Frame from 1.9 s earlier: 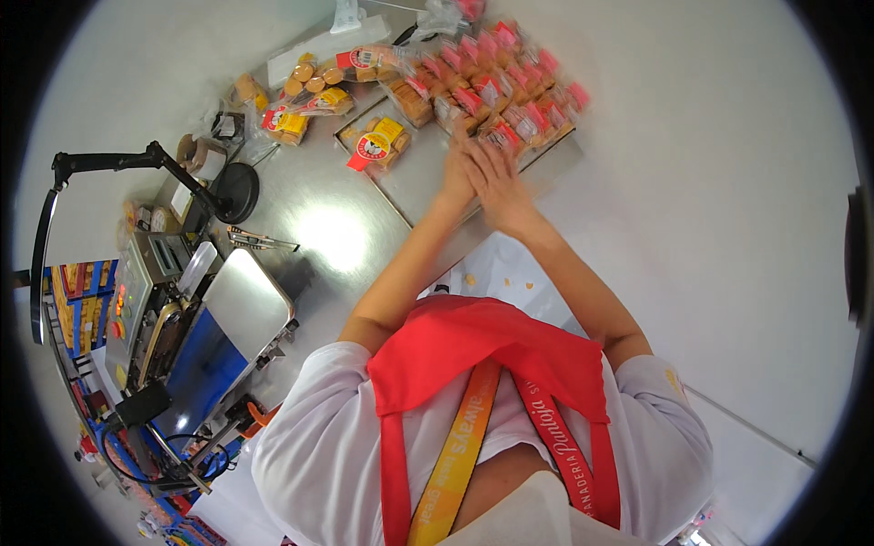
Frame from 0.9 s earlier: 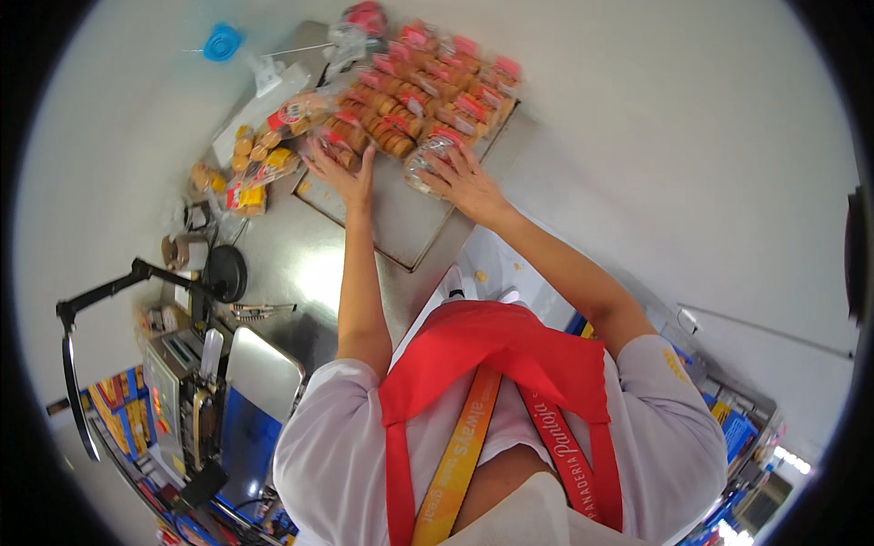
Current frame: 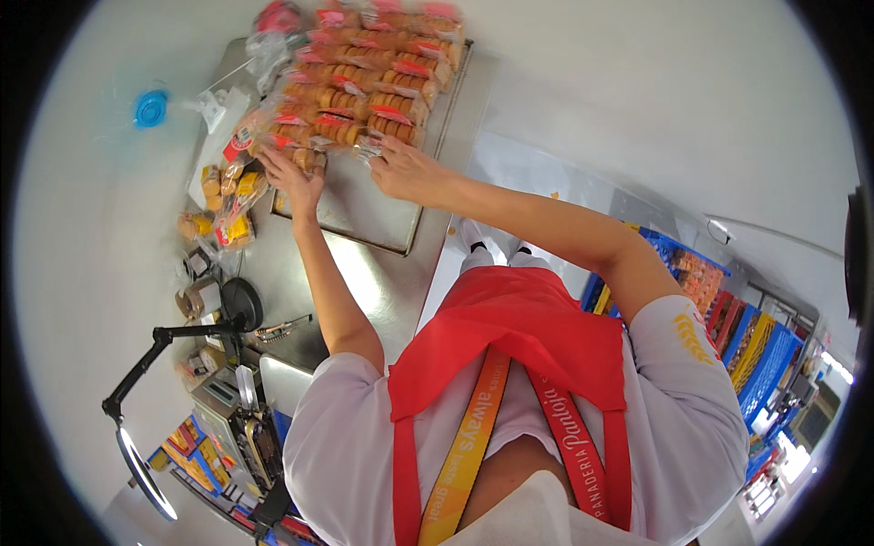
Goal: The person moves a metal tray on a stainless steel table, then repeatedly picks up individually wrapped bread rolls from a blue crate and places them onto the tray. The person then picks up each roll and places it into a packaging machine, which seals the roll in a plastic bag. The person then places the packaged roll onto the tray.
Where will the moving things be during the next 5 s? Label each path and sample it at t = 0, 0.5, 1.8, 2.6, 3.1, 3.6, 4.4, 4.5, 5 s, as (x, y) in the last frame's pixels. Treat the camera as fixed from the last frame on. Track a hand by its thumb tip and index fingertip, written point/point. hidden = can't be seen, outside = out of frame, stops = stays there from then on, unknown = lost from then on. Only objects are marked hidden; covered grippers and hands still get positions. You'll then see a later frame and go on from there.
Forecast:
clear bag of rolls: (374, 145) (284, 175) (290, 190) (292, 174) hidden hidden hidden hidden (275, 206)
bunch of bagged rolls: hidden hidden hidden hidden (686, 297) (686, 297) (668, 303) (671, 304) (564, 255)
left hand: (320, 167)/(263, 146) (273, 199)/(243, 180) (256, 206)/(251, 195) (312, 172)/(255, 181) (348, 141)/(311, 147) (705, 305)/(710, 292) (675, 301)/(672, 297) (677, 303)/(673, 299) (565, 299)/(552, 289)
right hand: (392, 176)/(388, 171) (301, 193)/(294, 188) (283, 222)/(278, 216) (391, 122)/(386, 105) (604, 293)/(621, 282) (673, 312)/(660, 317) (665, 314)/(663, 318) (669, 315)/(669, 318) (608, 266)/(618, 226)

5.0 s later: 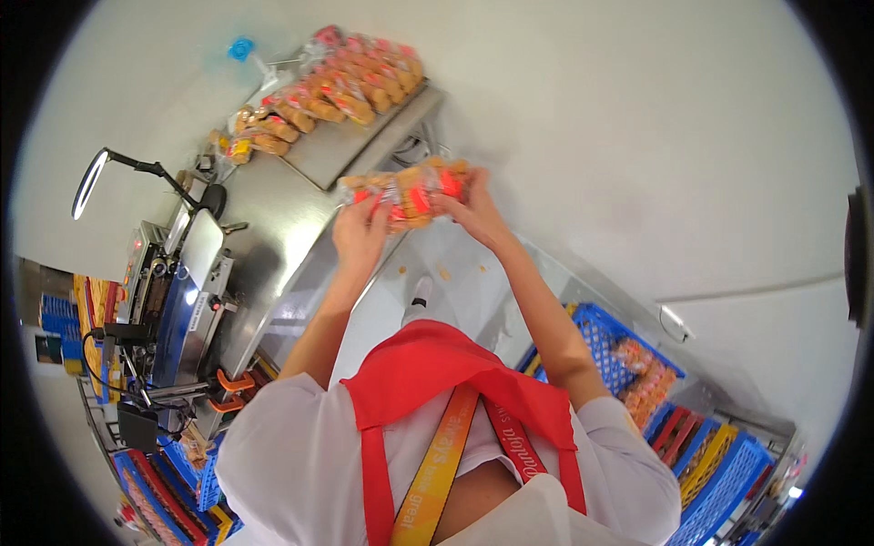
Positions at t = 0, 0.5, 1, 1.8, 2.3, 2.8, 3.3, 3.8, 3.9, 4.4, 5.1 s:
bunch of bagged rolls: (407, 192) (289, 161) (293, 141) (287, 148) (287, 148) (287, 148) (287, 148) (287, 148) (287, 148) (287, 148) hidden
clear bag of rolls: (631, 350) (631, 350) (631, 350) (631, 350) (631, 350) (624, 353) (572, 327) (371, 165) (336, 163) (323, 158) (315, 145)
clear bag of rolls: (644, 360) (644, 360) (644, 360) (644, 360) (644, 360) (637, 358) (614, 378) (533, 208) (465, 161) (359, 108) hidden
left hand: (385, 205)/(384, 206) (274, 160)/(278, 170) (285, 155)/(285, 152) (309, 137)/(304, 131) (614, 244)/(620, 233) (619, 352)/(628, 346) (575, 318)/(568, 313) (358, 167)/(354, 166) (319, 164)/(315, 166) (307, 156)/(303, 164) (332, 153)/(300, 140)
right hand: (436, 199)/(461, 181) (296, 138)/(316, 129) (301, 162)/(288, 138) (486, 280)/(491, 268) (619, 383)/(607, 398) (642, 355)/(635, 370) (612, 386)/(613, 383) (551, 212)/(545, 201) (484, 163)/(476, 151) (346, 121)/(346, 114) (387, 179)/(395, 155)

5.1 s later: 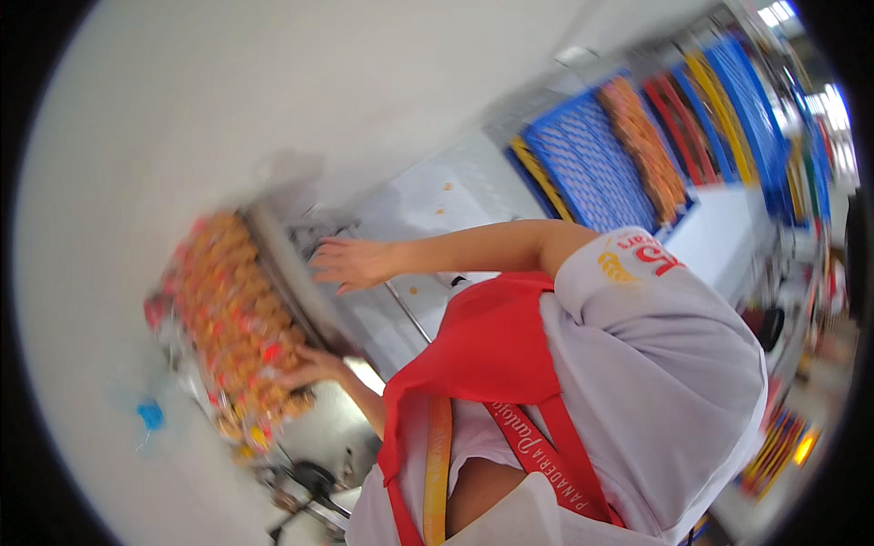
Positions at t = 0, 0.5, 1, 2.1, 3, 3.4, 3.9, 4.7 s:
bunch of bagged rolls: hidden (682, 189) (678, 195) (621, 151) (312, 470) (298, 488) (288, 441) (291, 448)
left hand: (298, 345)/(273, 377) (453, 84)/(433, 70) (677, 188)/(664, 181) (612, 157)/(607, 149) (339, 471)/(332, 467) (289, 489)/(298, 495) (290, 439)/(299, 445) (296, 451)/(291, 454)
right hand: (346, 292)/(322, 274) (642, 217)/(648, 217) (662, 213)/(668, 220) (623, 171)/(621, 167) (293, 440)/(281, 430) (284, 459)/(285, 447) (271, 436)/(259, 437) (364, 459)/(356, 461)

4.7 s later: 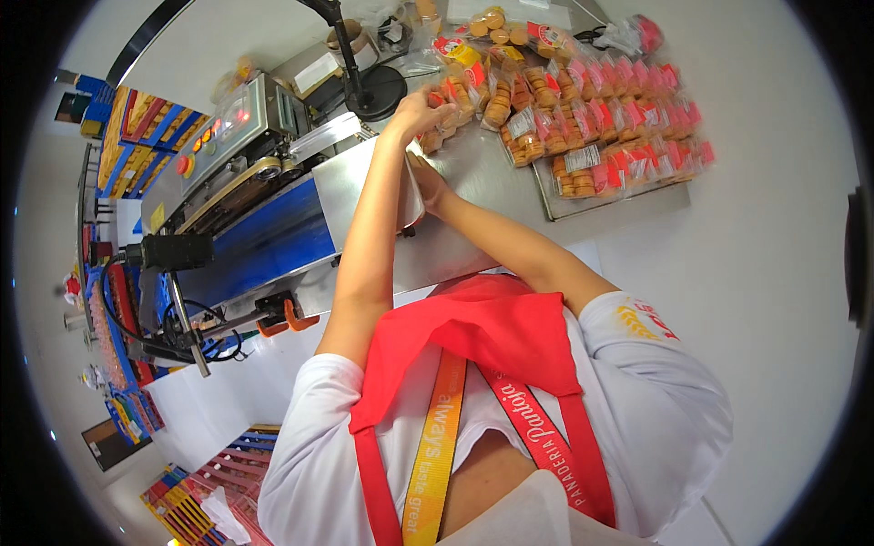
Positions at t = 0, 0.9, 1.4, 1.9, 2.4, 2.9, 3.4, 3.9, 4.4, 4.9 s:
box cutter: hidden (488, 214) (485, 232) stops
yellow-label bag of rolls: (430, 132) (416, 139) (418, 142) (388, 143) (358, 171) (371, 154) (320, 194) (304, 226) (295, 246) (324, 176)
left hand: (454, 109)/(435, 92) (420, 114)/(405, 88) (401, 91)/(400, 67) (372, 122)/(394, 109) (352, 107)/(396, 95) (411, 80)/(467, 80) (345, 176)/(324, 171) (321, 173)/(325, 168) (317, 187)/(309, 175) (321, 140)/(318, 136)
right hand: (400, 182)/(397, 168) (481, 222)/(469, 208) (475, 140)/(462, 119) (464, 140)/(429, 127) (433, 133)/(450, 117) (511, 114)/(508, 90) (381, 177)/(394, 154) (361, 153)/(362, 150) (359, 171)/(359, 163) (354, 119)/(358, 116)

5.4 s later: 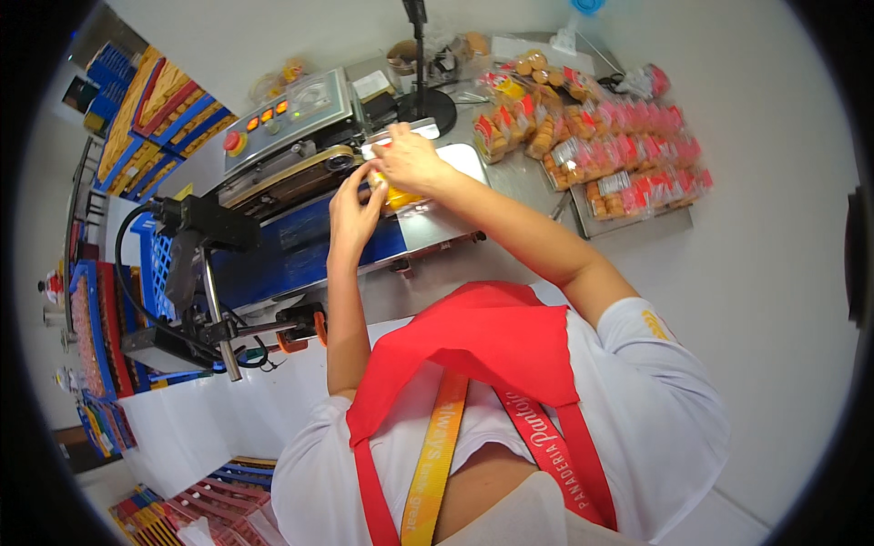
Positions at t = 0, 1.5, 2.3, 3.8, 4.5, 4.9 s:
yellow-label bag of rolls: (397, 186) (303, 222) (303, 222) (303, 222) hidden hidden
clear bag of rolls: (489, 136) (481, 128) (439, 122) (431, 200) (411, 182) (379, 192)
left hand: (379, 182)/(367, 162) (454, 116)/(438, 95) (380, 116)/(401, 98) (403, 154)/(390, 150) (376, 145)/(379, 142) (372, 198)/(350, 175)
right hand: (373, 164)/(380, 149) (509, 107)/(505, 80) (476, 135)/(526, 70) (449, 141)/(451, 133) (395, 155)/(399, 145) (382, 146)/(386, 134)

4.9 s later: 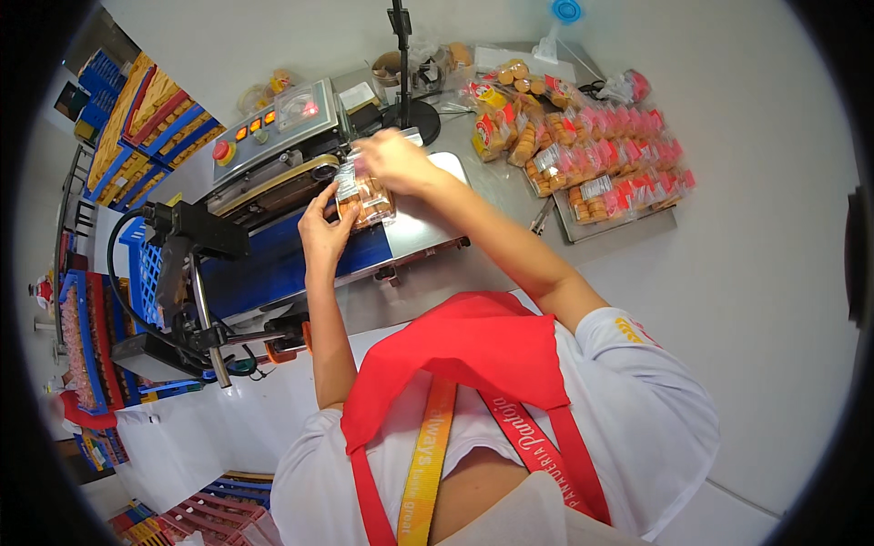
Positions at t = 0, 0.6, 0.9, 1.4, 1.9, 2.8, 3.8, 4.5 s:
clear bag of rolls: (365, 195) (320, 225) (320, 225) (320, 225) (320, 225) (320, 225) hidden hidden
clear bag of rolls: (492, 135) (482, 113) (485, 121) (415, 145) (409, 162) (412, 201) (376, 194) (333, 213)
left hand: (359, 206)/(337, 183) (475, 162)/(444, 113) (452, 101)/(469, 99) (395, 154)/(366, 127) (381, 155)/(377, 150) (377, 162)/(362, 159) (363, 195)/(348, 173) (460, 178)/(440, 135)
right hand: (368, 155)/(372, 143) (485, 89)/(489, 86) (494, 80)/(491, 23) (436, 159)/(457, 121) (433, 140)/(432, 140) (426, 151)/(441, 133) (353, 175)/(359, 160) (524, 126)/(527, 119)

